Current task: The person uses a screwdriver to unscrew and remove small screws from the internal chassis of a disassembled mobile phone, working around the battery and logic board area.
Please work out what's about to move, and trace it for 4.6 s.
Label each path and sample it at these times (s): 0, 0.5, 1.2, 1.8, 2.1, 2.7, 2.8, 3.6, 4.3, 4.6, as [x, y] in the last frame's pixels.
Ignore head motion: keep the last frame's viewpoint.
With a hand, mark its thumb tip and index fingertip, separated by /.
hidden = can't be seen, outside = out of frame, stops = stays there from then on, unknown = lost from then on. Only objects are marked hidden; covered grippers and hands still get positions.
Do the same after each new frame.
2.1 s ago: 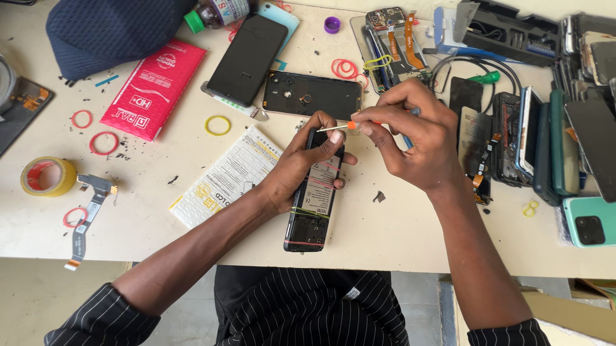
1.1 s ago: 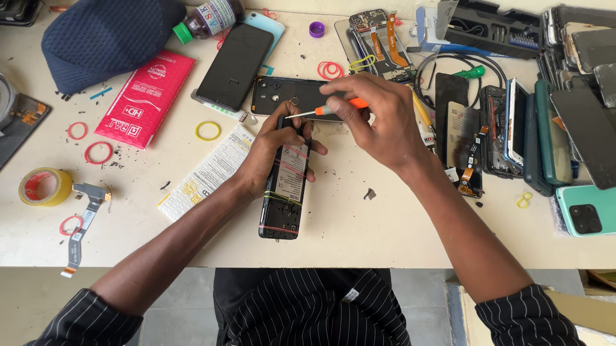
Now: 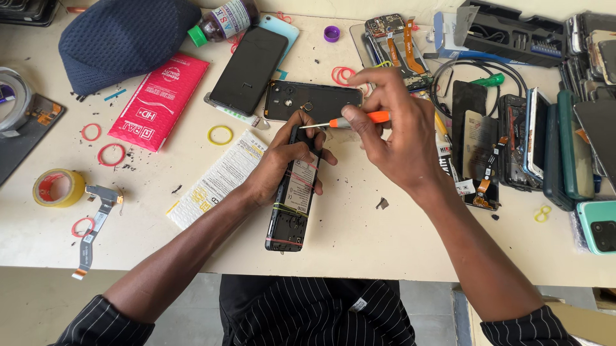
orange-handled screwdriver: [348, 121] [344, 123] [347, 126] [357, 93] [330, 90] [321, 90] [328, 90] [356, 124] [357, 131] [357, 134]
left hand: [311, 159]/[311, 135] [309, 158]/[309, 133] [309, 159]/[312, 134] [296, 148]/[312, 116] [298, 147]/[317, 121] [300, 149]/[316, 121] [301, 150]/[317, 120] [292, 129]/[312, 110] [293, 132]/[313, 113] [294, 135]/[314, 114]
right hand: [344, 106]/[356, 79] [339, 118]/[347, 87] [339, 114]/[354, 83] [348, 100]/[340, 88] [313, 102]/[313, 93] [313, 100]/[319, 96] [317, 97]/[321, 95] [330, 131]/[330, 125] [327, 132]/[326, 127] [326, 133]/[325, 127]

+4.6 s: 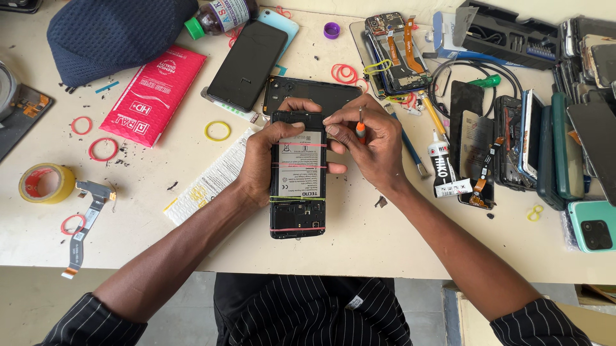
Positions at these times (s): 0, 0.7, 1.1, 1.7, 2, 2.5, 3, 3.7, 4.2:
orange-handled screwdriver: [361, 130] [364, 112] [365, 117] [365, 128] [364, 128] [364, 129] [363, 128] stops
left hand: [298, 129]/[318, 109] [296, 128]/[318, 110] [298, 130]/[314, 115] [300, 130]/[314, 121] [300, 129]/[319, 127] [300, 131]/[313, 116] stops
right hand: [329, 128]/[329, 123] [350, 123]/[342, 91] [359, 123]/[358, 113] [362, 133]/[356, 123] [363, 136]/[355, 127] [364, 137]/[356, 129] [353, 132]/[355, 118] [356, 128]/[353, 103] [356, 119]/[358, 95]

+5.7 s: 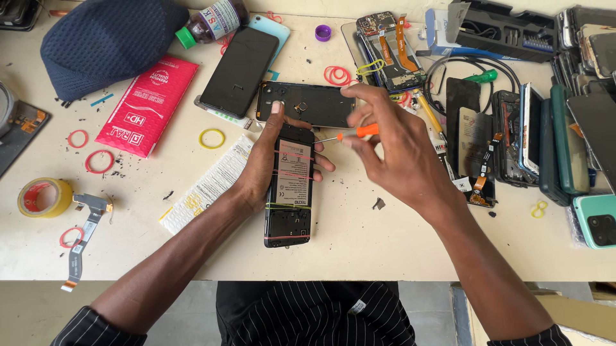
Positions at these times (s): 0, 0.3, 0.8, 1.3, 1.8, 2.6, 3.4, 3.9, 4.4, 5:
opened black phone with rubber bands: [291, 185] [290, 186] [289, 186] [290, 190] [286, 210] [285, 205] [289, 216] stops
orange-handled screwdriver: [352, 135] [352, 136] [352, 134] [350, 97] [327, 96] [303, 87] [335, 143] [340, 146] [343, 146] [342, 139]
left hand: [272, 103]/[313, 131] [274, 105]/[316, 131] [271, 102]/[314, 128] [283, 106]/[323, 136] [332, 160]/[341, 178] [282, 111]/[329, 163] [275, 112]/[341, 155] [271, 113]/[342, 138] [275, 114]/[344, 148] [279, 115]/[341, 159]
right hand: [348, 139]/[350, 92] [343, 138]/[346, 93] [341, 138]/[338, 100] [341, 103]/[344, 87] [313, 112]/[312, 103] [301, 103]/[307, 97] [307, 157]/[306, 151] [311, 159]/[307, 146] [311, 156]/[306, 144] [307, 159]/[307, 146]

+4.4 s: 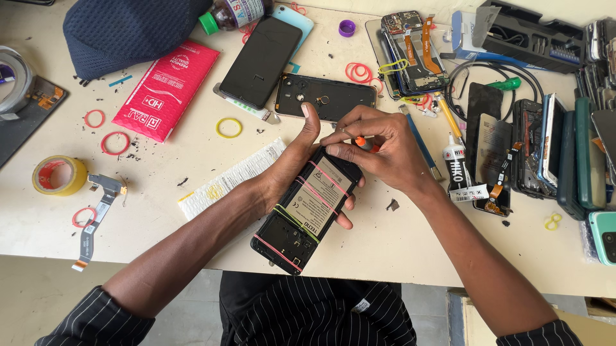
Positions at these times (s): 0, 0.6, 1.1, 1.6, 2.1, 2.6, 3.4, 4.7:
opened black phone with rubber bands: [307, 211] [308, 212] [310, 196] stops
orange-handled screwdriver: [367, 144] [366, 137] [371, 124] [372, 140] [369, 143] [357, 134] [357, 136] [396, 105]
left hand: [301, 106]/[366, 146] [305, 108]/[362, 157] [338, 134]/[341, 142] [340, 142]/[340, 142] [341, 142]/[342, 145] [341, 146]/[339, 142] [336, 143]/[336, 141] [339, 173]/[355, 132]
right hand: [333, 152]/[328, 139] [329, 155]/[329, 142] [365, 134]/[367, 101] [373, 146]/[357, 137] [368, 150]/[355, 140] [366, 142]/[347, 113] [353, 140]/[349, 103] [396, 97]/[392, 93]

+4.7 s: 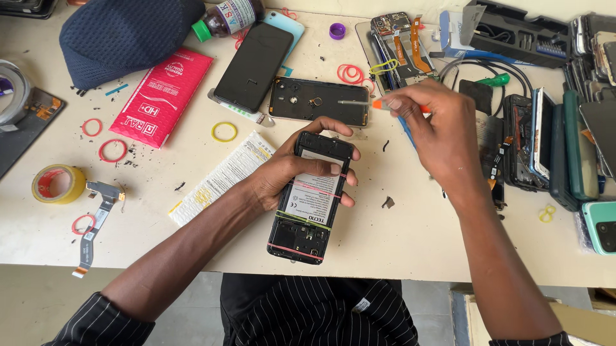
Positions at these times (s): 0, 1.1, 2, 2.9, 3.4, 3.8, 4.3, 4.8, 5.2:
orange-handled screwdriver: [389, 105] [313, 91] [364, 140] [364, 143] [367, 145] [367, 138] [373, 132] [372, 152] [370, 151]
left hand: [336, 173]/[350, 132] [340, 170]/[351, 152] [337, 175]/[338, 132] [332, 176]/[335, 130] [337, 174]/[336, 133] [342, 164]/[342, 136] [340, 153]/[335, 132] stops
right hand: [389, 97]/[385, 93] [307, 99]/[314, 90] [337, 147]/[335, 141] [332, 151]/[328, 141] [335, 156]/[330, 140] [338, 153]/[334, 142] [367, 139]/[367, 122] [370, 155]/[360, 147] [372, 156]/[359, 147]

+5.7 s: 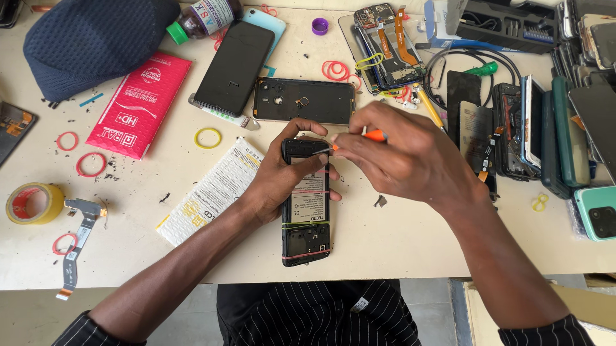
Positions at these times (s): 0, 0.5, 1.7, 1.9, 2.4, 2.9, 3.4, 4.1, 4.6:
opened black phone with rubber bands: [306, 202] [302, 203] [299, 210] [299, 210] [303, 203] [297, 203] [299, 201] [302, 201] [291, 161]
orange-handled screwdriver: [352, 142] [343, 142] [345, 153] [339, 154] [342, 147] [344, 147] [344, 139] [374, 121] [372, 147]
left hand: [329, 159]/[325, 135] [324, 159]/[322, 141] [318, 173]/[319, 153] [317, 173]/[319, 153] [322, 166]/[321, 147] [318, 165]/[318, 145] [321, 160]/[318, 139] [316, 165]/[329, 139] [158, 123]/[276, 92]
right hand: [343, 155]/[341, 142] [338, 137]/[337, 117] [334, 144]/[336, 127] [344, 158]/[331, 134] [346, 151]/[329, 134] [341, 147]/[338, 129] [345, 154]/[331, 120] [375, 125]/[370, 103] [341, 160]/[331, 149]

